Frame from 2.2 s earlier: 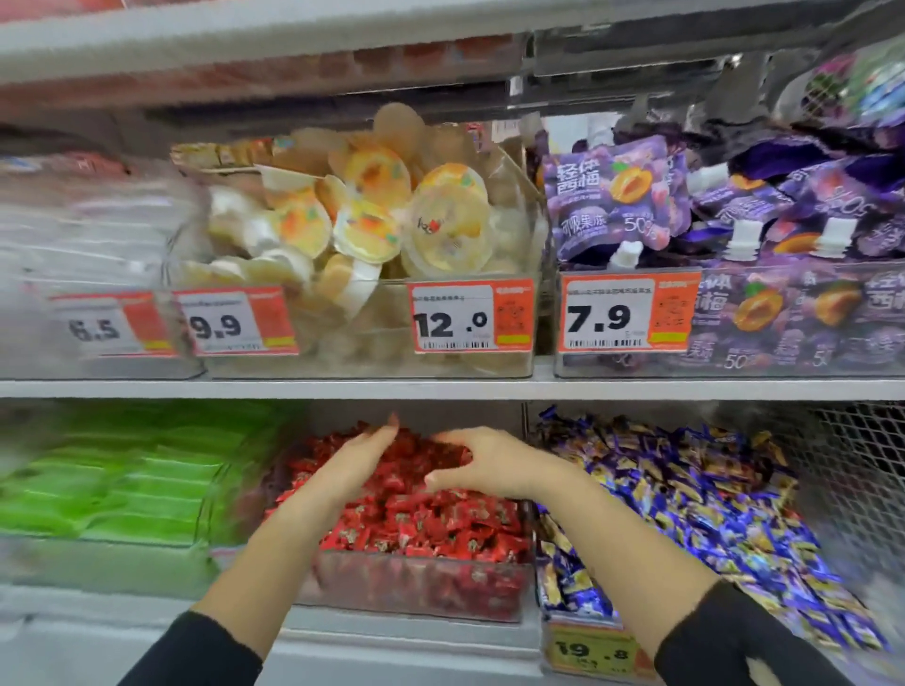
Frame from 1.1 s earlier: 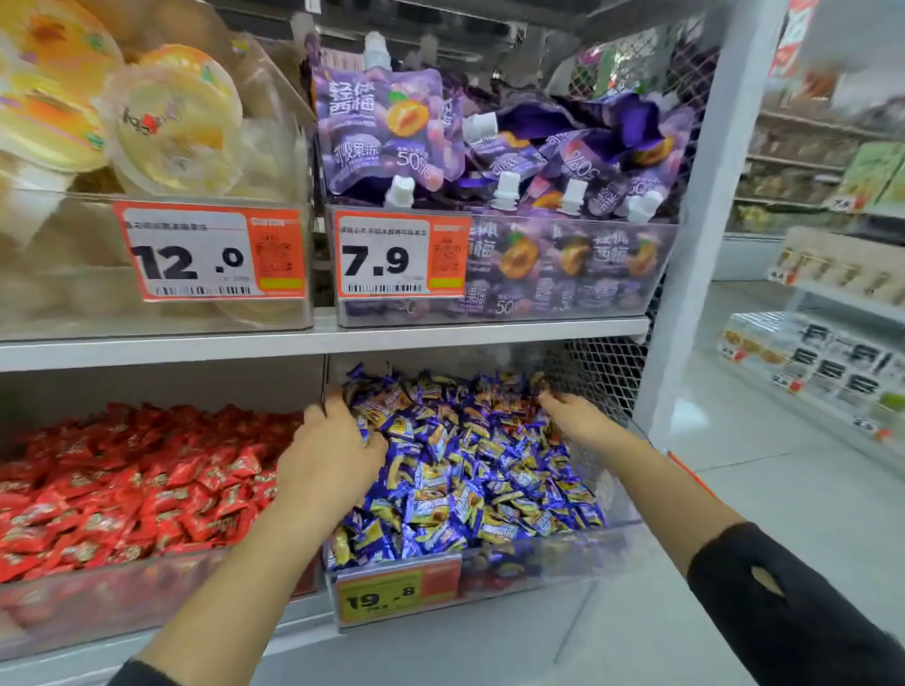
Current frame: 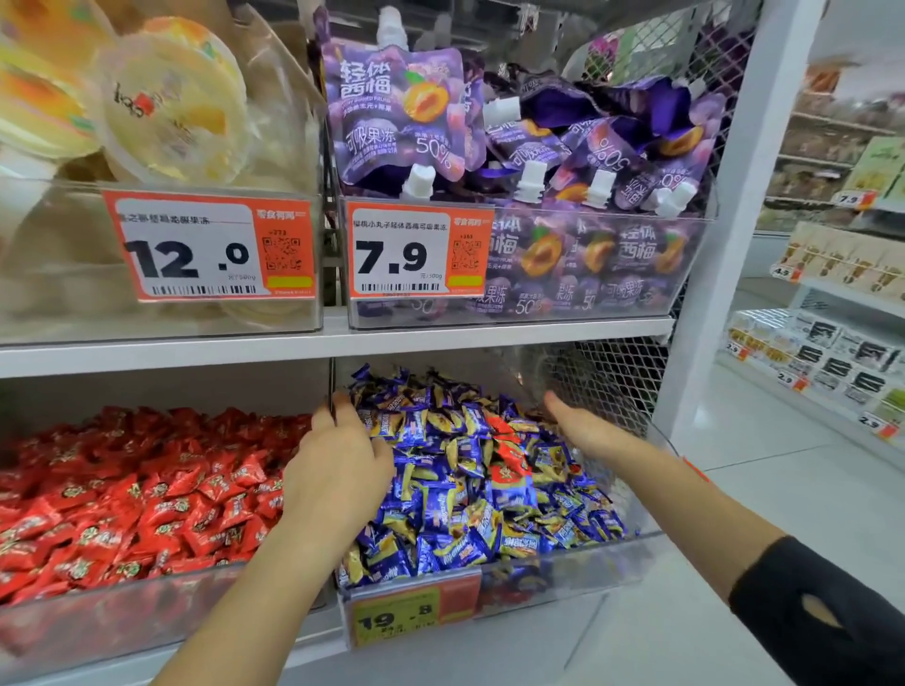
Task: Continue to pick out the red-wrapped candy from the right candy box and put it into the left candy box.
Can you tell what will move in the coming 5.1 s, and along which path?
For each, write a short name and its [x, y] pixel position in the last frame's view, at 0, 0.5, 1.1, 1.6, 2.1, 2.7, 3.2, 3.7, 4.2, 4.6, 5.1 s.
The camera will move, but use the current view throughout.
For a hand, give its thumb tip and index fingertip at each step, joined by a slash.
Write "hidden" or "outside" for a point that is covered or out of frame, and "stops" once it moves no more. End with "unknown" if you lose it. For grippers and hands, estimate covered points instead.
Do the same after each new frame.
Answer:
bunch of red-wrapped candies: hidden hidden hidden hidden [469, 434] [479, 438] [486, 441] [528, 413] [496, 446] [482, 441] [535, 414]
left hand: [375, 426]/[338, 384] [374, 426]/[340, 385] [476, 420]/[475, 398] [488, 463]/[482, 433] [456, 410]/[468, 406] [466, 394]/[463, 403] [450, 458]/[448, 451] [451, 461]/[442, 451] [452, 433]/[448, 428] [449, 425]/[448, 419] [446, 418]/[444, 415]
right hand: [544, 388]/[552, 413] [485, 380]/[487, 391] [494, 432]/[475, 425] [498, 447]/[492, 442] [466, 463]/[473, 438] [491, 399]/[490, 425] [472, 453]/[470, 422] [511, 418]/[511, 418] [475, 466]/[493, 438] [475, 460]/[488, 453] [521, 425]/[540, 436]

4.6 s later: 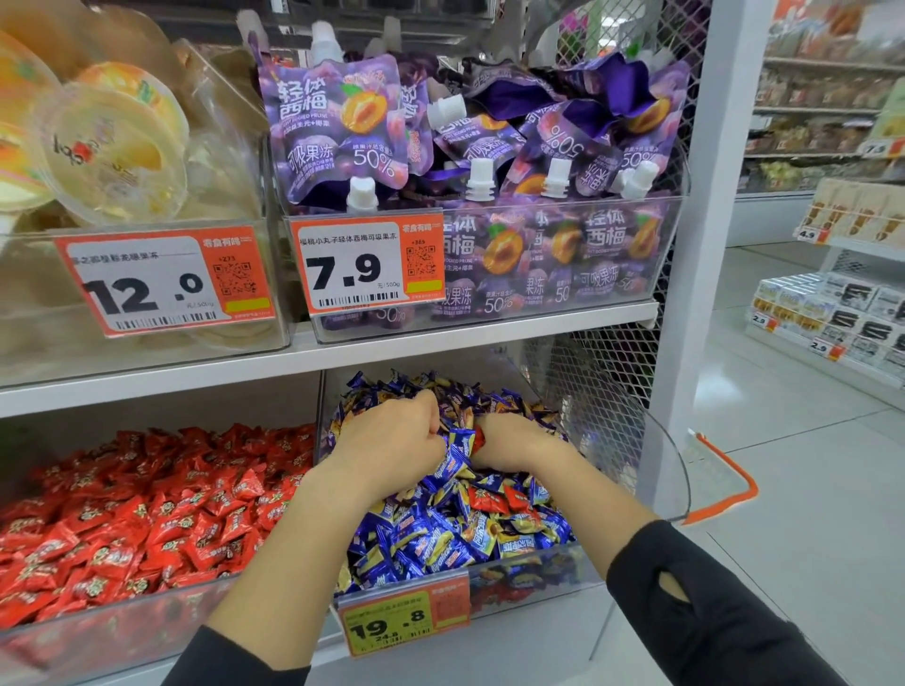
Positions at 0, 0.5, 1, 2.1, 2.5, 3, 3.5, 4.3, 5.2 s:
bunch of red-wrapped candies: hidden hidden hidden [407, 424] [177, 447] hidden hidden hidden hidden
bunch of red-wrapped candies: [477, 440] [524, 410] [524, 418] [518, 420] [240, 459] hidden hidden hidden hidden
left hand: [433, 428]/[432, 423] [427, 421]/[426, 418] [437, 441]/[435, 439] [439, 417]/[431, 422] [182, 444]/[186, 478] [261, 426]/[274, 409] [372, 444]/[319, 399] [372, 444]/[333, 402] [366, 442]/[337, 415]
right hand: [471, 460]/[483, 451] [510, 422]/[531, 431] [512, 425]/[506, 420] [494, 422]/[481, 417] [211, 485]/[207, 454] [470, 440]/[457, 438] [509, 394]/[521, 420] [489, 397]/[473, 420] [445, 381]/[442, 392]

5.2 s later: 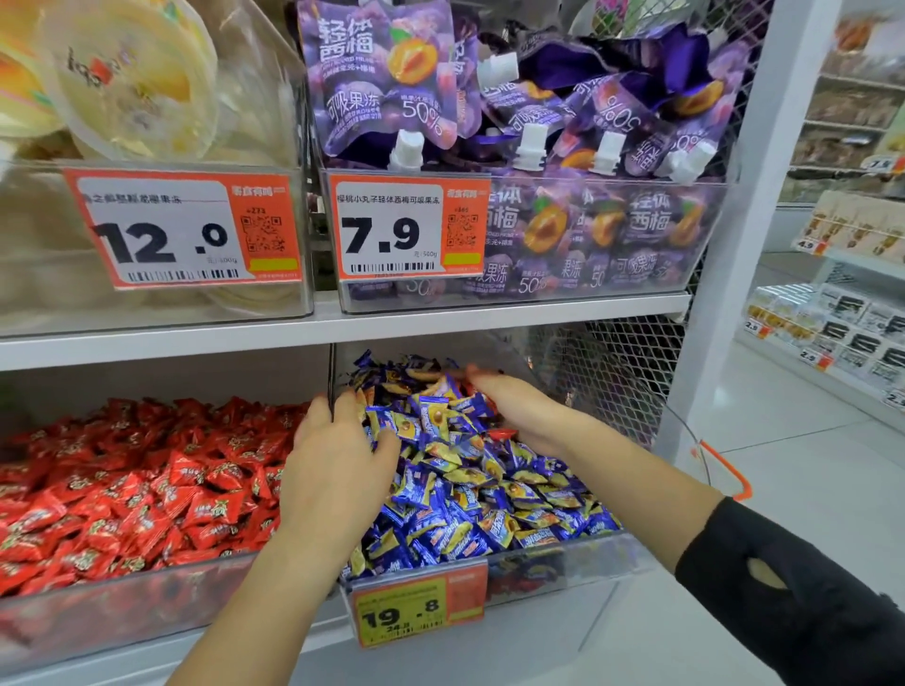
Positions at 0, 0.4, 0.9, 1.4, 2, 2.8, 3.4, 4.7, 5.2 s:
bunch of red-wrapped candies: hidden hidden [602, 441] [585, 488] [574, 451] [563, 411] [557, 417] hidden hidden
red-wrapped candy: hidden hidden hidden hidden hidden hidden hidden [513, 382] [469, 403]
left hand: [381, 422]/[350, 393] [498, 435]/[468, 373] [486, 422]/[479, 427] [488, 411]/[501, 409] [508, 399]/[521, 403] [514, 389]/[509, 382] [506, 429]/[483, 425] [506, 383]/[513, 363] [464, 401]/[478, 377]
right hand: [461, 364]/[454, 376] [493, 382]/[460, 376] [563, 431]/[548, 433] [547, 494]/[546, 479] [588, 440]/[577, 448] [549, 420]/[551, 431] [537, 432]/[550, 413] [543, 403]/[561, 424] [540, 423]/[539, 426]

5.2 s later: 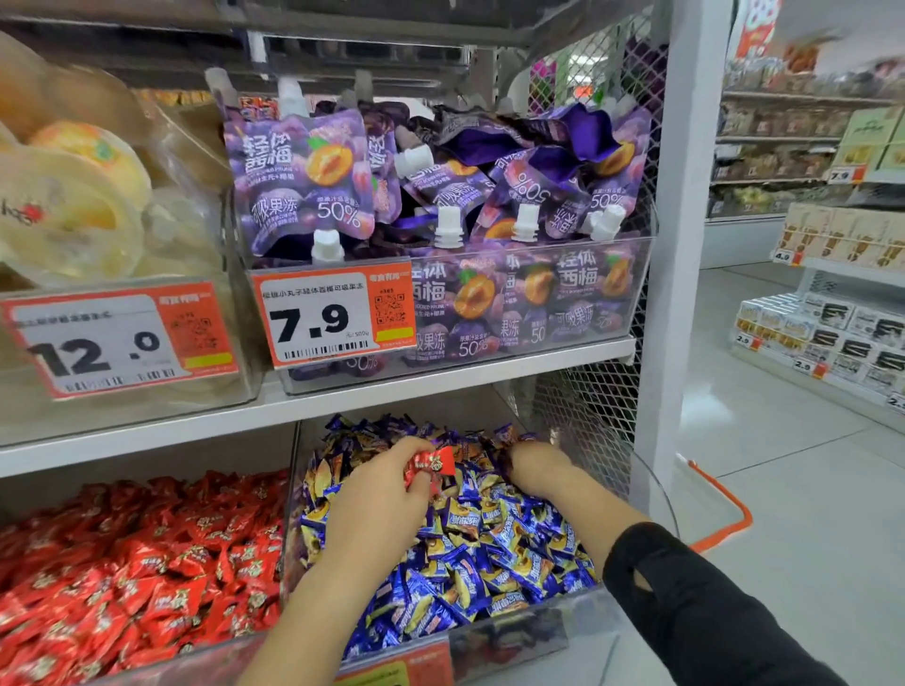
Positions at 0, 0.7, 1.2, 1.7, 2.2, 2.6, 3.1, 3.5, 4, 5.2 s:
red-wrapped candy: [430, 464] [192, 500] hidden hidden hidden hidden hidden hidden hidden hidden
left hand: [424, 462]/[439, 435] [177, 496]/[206, 498] [171, 513]/[186, 489] [305, 522]/[279, 470] [301, 528]/[278, 471] [303, 526]/[277, 465] [298, 528]/[276, 466] [299, 528]/[277, 467] [300, 526]/[287, 474] [434, 436]/[408, 466]
right hand: [518, 469]/[520, 471] [258, 508]/[260, 507] [219, 514]/[213, 496] [358, 623]/[328, 565] [468, 504]/[473, 469] [337, 560]/[326, 525] [463, 499]/[482, 490] [314, 607]/[338, 594] [399, 534]/[388, 488] [487, 498]/[498, 436]

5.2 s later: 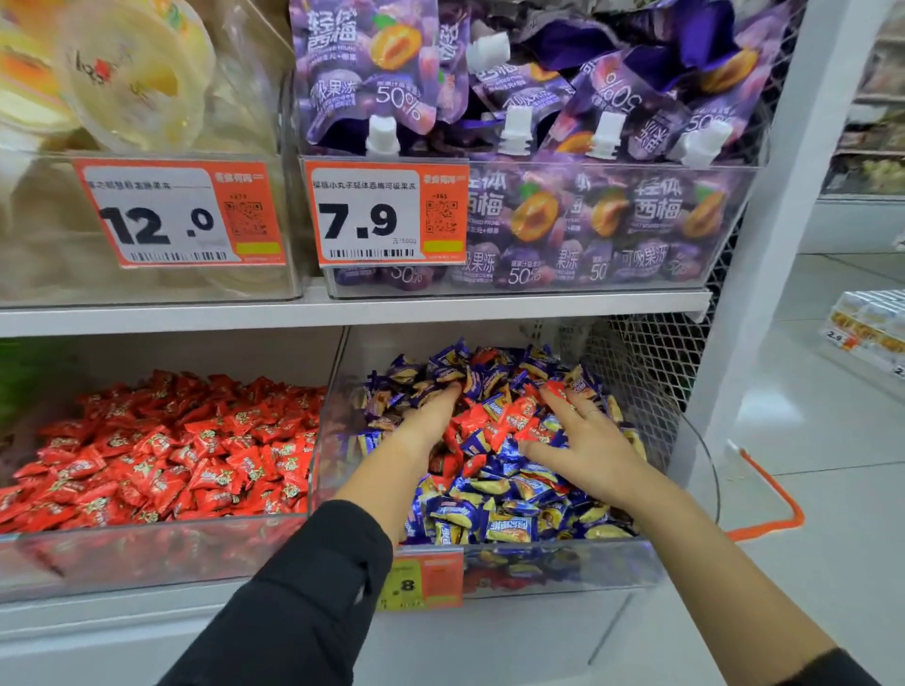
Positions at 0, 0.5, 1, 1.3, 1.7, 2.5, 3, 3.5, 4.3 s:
handful of red and blue candies: [492, 424] [485, 406] hidden hidden hidden hidden hidden hidden hidden
bunch of red-wrapped candies: hidden hidden hidden hidden hidden [521, 480] [529, 457] [542, 465] [554, 500]
bunch of red-wrapped candies: hidden hidden hidden hidden hidden hidden hidden [481, 463] [451, 418]
left hand: [471, 374]/[443, 402] [503, 365]/[509, 377] [442, 420]/[459, 405] [482, 427]/[489, 415] [490, 420]/[505, 414] [439, 398]/[447, 396] [472, 468]/[444, 469] [483, 463]/[484, 449] [461, 423]/[460, 404]
right hand: [516, 441]/[537, 384] [482, 444]/[514, 377] [588, 460]/[574, 411] [536, 470]/[544, 449] [582, 422]/[548, 414] [554, 438]/[520, 441] [492, 464]/[527, 470] [495, 477]/[551, 488] [504, 525]/[532, 524]

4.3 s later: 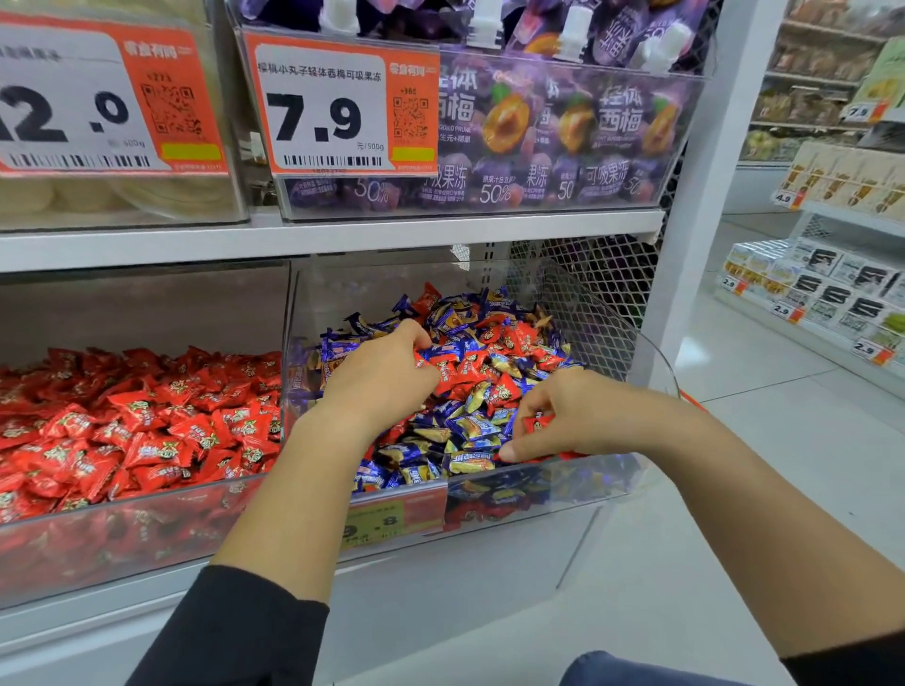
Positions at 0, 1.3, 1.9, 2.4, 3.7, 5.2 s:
bunch of red-wrapped candies: [537, 421] [520, 369] [487, 378] [324, 321] hidden hidden
bunch of red-wrapped candies: [423, 359] [477, 375] [441, 354] [198, 327] hidden hidden
left hand: [434, 363]/[430, 345] [474, 375]/[481, 362] [441, 352]/[443, 347] [212, 326]/[210, 347] [408, 347]/[391, 345] [469, 372]/[456, 367]
right hand: [492, 452]/[516, 450] [505, 379]/[525, 373] [475, 383]/[481, 357] [292, 343]/[310, 348] [481, 334]/[509, 310] [493, 340]/[474, 318]

